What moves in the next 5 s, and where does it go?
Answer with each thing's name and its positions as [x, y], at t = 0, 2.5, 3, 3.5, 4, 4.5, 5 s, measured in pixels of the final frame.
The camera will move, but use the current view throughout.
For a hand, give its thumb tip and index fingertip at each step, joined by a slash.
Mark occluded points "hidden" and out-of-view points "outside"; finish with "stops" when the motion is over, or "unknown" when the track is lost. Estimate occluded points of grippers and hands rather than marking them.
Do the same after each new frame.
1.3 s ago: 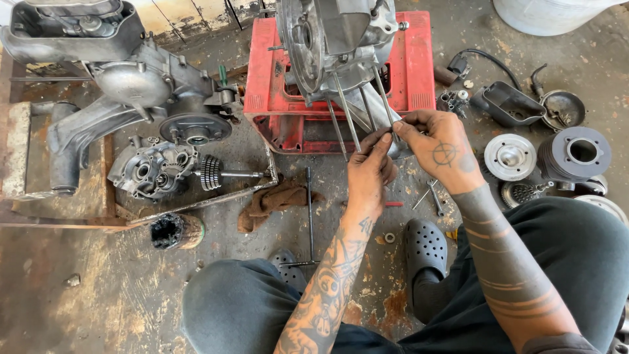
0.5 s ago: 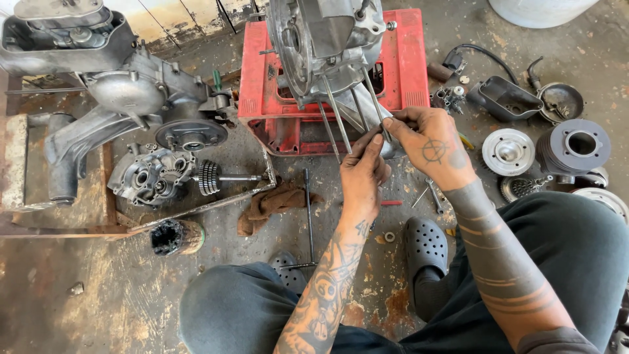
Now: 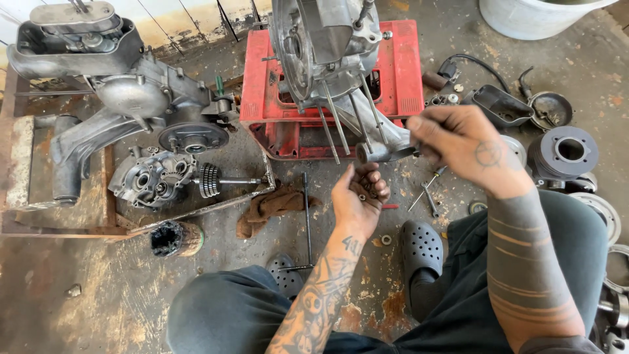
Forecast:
handful of metal nuts: [366, 189] hidden hidden hidden hidden hidden [305, 223]
right hand: [412, 126]/[409, 141] [482, 208]/[473, 202] [478, 187]/[478, 180] [459, 207]/[463, 199] [506, 164]/[486, 165] [529, 178]/[522, 169] [526, 176]/[521, 164]

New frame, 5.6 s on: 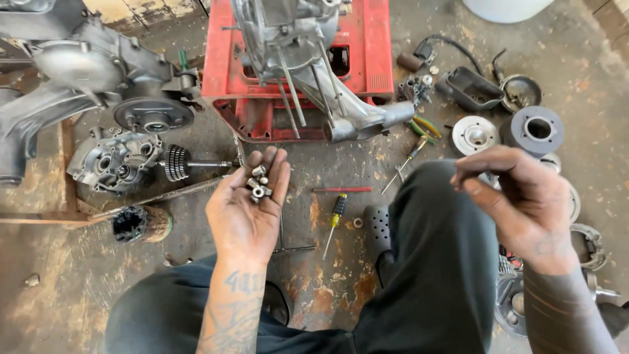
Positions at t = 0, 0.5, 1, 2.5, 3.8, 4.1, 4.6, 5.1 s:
handful of metal nuts: [258, 184] [290, 199] [288, 194] [325, 171] hidden hidden hidden hidden
left hand: [239, 172]/[256, 159] [252, 183]/[298, 167] [225, 174]/[294, 150] [281, 147]/[333, 140] [339, 113]/[347, 112] [348, 105]/[353, 104] stops
right hand: [469, 190]/[464, 168] [324, 215]/[306, 191] [305, 212]/[287, 193] [366, 153]/[364, 134] [351, 121]/[358, 115] [354, 121]/[360, 114] [355, 119]/[362, 117] [352, 128]/[363, 122]

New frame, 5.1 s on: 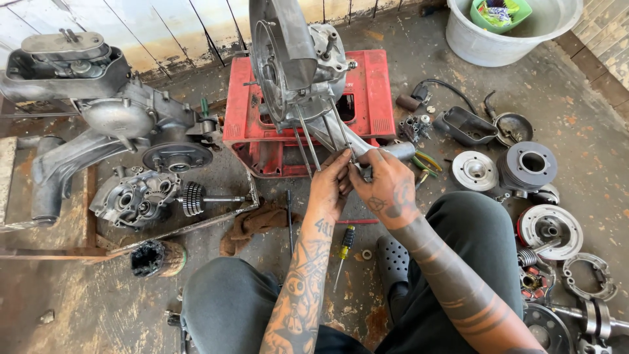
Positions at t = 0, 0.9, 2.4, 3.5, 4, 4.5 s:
handful of metal nuts: hidden [334, 210] [303, 219] [324, 225] [317, 232] [317, 235]
small dark hex nut: [353, 162] [396, 126] [373, 113] stops
small dark hex nut: hidden hidden hidden [428, 79] [388, 101] [384, 100]
left hand: [348, 152]/[351, 151] [328, 186]/[343, 185] [258, 206]/[313, 189] [299, 200]/[338, 194] [305, 211]/[328, 207] [306, 215]/[329, 211]
right hand: [353, 169]/[362, 164] [396, 131]/[399, 124] [313, 243]/[291, 231] [436, 83]/[427, 72] [391, 105]/[391, 100] [385, 100]/[387, 97]

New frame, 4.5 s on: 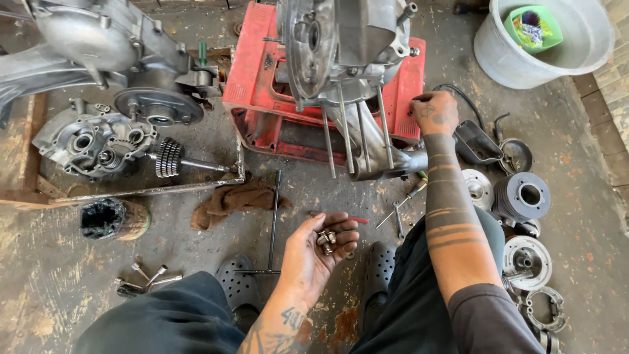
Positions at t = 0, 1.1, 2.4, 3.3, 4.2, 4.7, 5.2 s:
handful of metal nuts: [326, 241] [332, 218] [328, 227] hidden hidden hidden hidden
long silver sleeve nut: hidden hidden hidden [439, 145] [394, 168] stops
left hand: [318, 216]/[343, 216] [291, 183]/[346, 177] [306, 186]/[347, 189] [314, 173]/[328, 177] [386, 153]/[388, 162] [387, 158]/[392, 160] [387, 160]/[393, 158]
right hand: [416, 104]/[417, 101] [345, 237]/[341, 215] [334, 237]/[339, 232] [445, 143]/[456, 143] [391, 173]/[400, 172] [392, 175]/[401, 178] [394, 179]/[394, 183]

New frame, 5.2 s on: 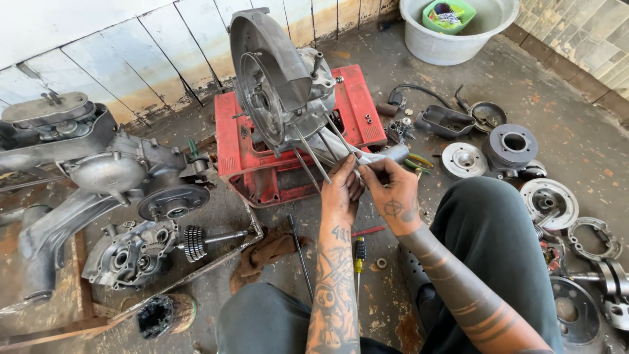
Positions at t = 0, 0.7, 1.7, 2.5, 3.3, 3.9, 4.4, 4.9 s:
right hand: [364, 169]/[365, 172] [354, 164]/[365, 171] [363, 154]/[360, 177] [360, 157]/[358, 175] [357, 160]/[362, 170] [361, 158]/[356, 172] [361, 158]/[361, 169] [355, 160]/[357, 176]

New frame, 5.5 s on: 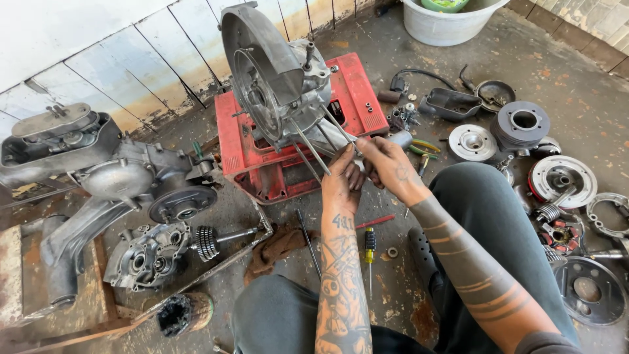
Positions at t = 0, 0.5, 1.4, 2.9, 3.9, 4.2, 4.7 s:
left hand: [350, 145]/[352, 146] [349, 146]/[352, 146] [349, 146]/[350, 144] [347, 148]/[349, 148] [345, 149]/[347, 147] [348, 147]/[351, 145] [348, 146]/[350, 159]

